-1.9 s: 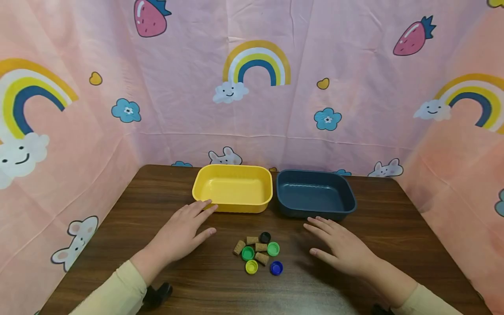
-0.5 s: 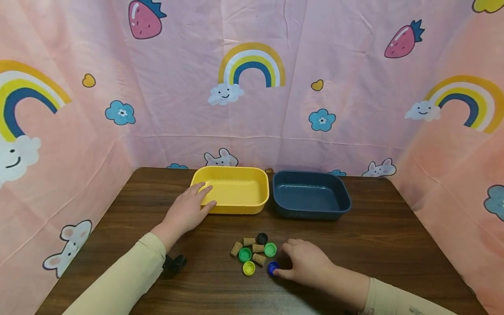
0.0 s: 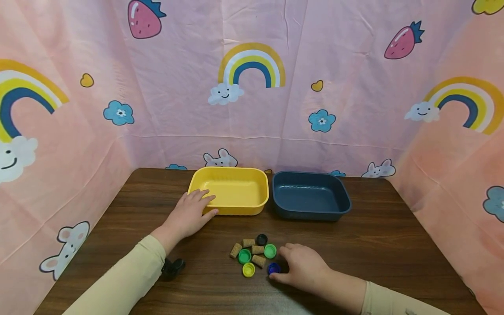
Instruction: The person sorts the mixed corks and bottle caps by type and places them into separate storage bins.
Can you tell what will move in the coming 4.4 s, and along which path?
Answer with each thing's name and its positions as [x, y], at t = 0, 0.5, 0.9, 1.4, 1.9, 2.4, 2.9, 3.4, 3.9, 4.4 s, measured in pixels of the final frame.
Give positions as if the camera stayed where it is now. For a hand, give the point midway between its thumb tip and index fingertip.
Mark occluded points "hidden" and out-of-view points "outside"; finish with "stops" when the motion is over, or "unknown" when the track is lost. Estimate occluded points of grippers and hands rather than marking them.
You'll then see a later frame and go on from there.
blue bottle cap: [273, 270] [274, 269] [276, 268] [277, 246] [269, 228] [259, 196] [248, 186] [245, 187] [245, 189] hidden
right hand: [268, 270] [265, 270] [265, 270] [268, 249] [262, 230] [250, 197] [240, 187] [238, 190] [241, 189] [238, 185]

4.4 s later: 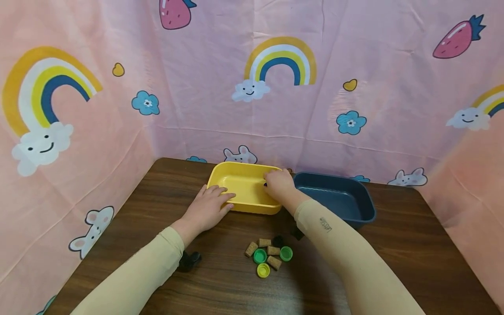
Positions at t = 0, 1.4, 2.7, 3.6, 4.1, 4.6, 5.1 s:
light green bottle cap: [286, 253] [286, 253] [287, 253] [291, 247] [285, 228] [277, 205] [266, 186]
right hand: [257, 183] [289, 235] [276, 255] [279, 247] [273, 228] [267, 203] [255, 183]

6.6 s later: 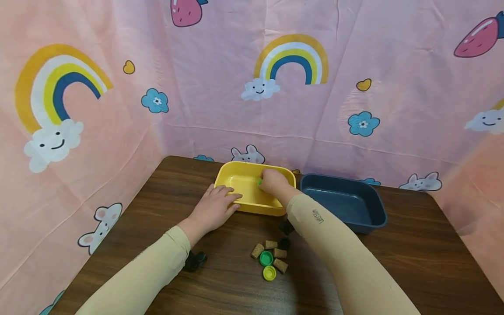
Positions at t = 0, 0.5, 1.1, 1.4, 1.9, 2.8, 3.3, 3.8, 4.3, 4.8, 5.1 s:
black bottle cap: [284, 243] [284, 243] [284, 243] [284, 243] [284, 243] [284, 243] [284, 245] [284, 246] [285, 245] [290, 233] [290, 227]
right hand: [253, 182] [252, 180] [255, 181] [266, 200] [289, 241] [281, 244] [279, 245] [277, 245] [278, 244] [280, 234] [280, 229]

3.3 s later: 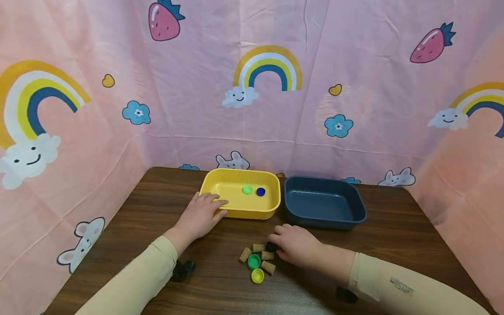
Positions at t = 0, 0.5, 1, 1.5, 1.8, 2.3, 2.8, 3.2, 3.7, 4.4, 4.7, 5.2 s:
black bottle cap: [271, 247] [271, 248] [271, 247] [275, 234] [274, 229] [263, 206] [251, 192] [240, 180] [236, 182] [232, 189] stops
right hand: [265, 247] [263, 247] [265, 246] [266, 235] [265, 230] [254, 208] [242, 195] [231, 181] [227, 183] [225, 191] [224, 189] [222, 187]

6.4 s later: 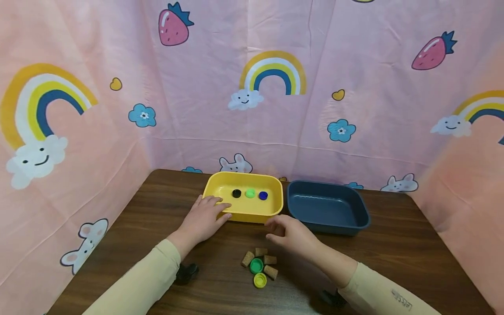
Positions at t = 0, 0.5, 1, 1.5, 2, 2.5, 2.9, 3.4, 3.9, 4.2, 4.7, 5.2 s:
brown cork: [261, 252] [261, 252] [261, 252] [259, 251] [259, 251] [258, 249] [259, 248] [267, 235] [295, 222] [302, 219] [309, 211] [311, 202]
right hand: [258, 232] [266, 246] [256, 249] [249, 251] [249, 252] [249, 251] [249, 251] [258, 236] [286, 221] [293, 218] [298, 209] [299, 200]

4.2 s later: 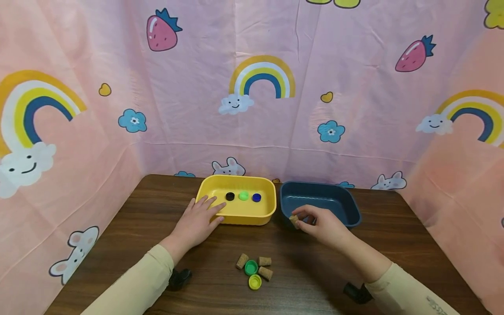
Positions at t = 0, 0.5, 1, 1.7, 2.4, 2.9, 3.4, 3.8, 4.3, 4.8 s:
brown cork: [295, 220] [300, 212] [303, 202] [300, 198] stops
right hand: [286, 219] [291, 210] [292, 201] [291, 199] [293, 202] [294, 198] [290, 198] [283, 221] [268, 238] [254, 259]

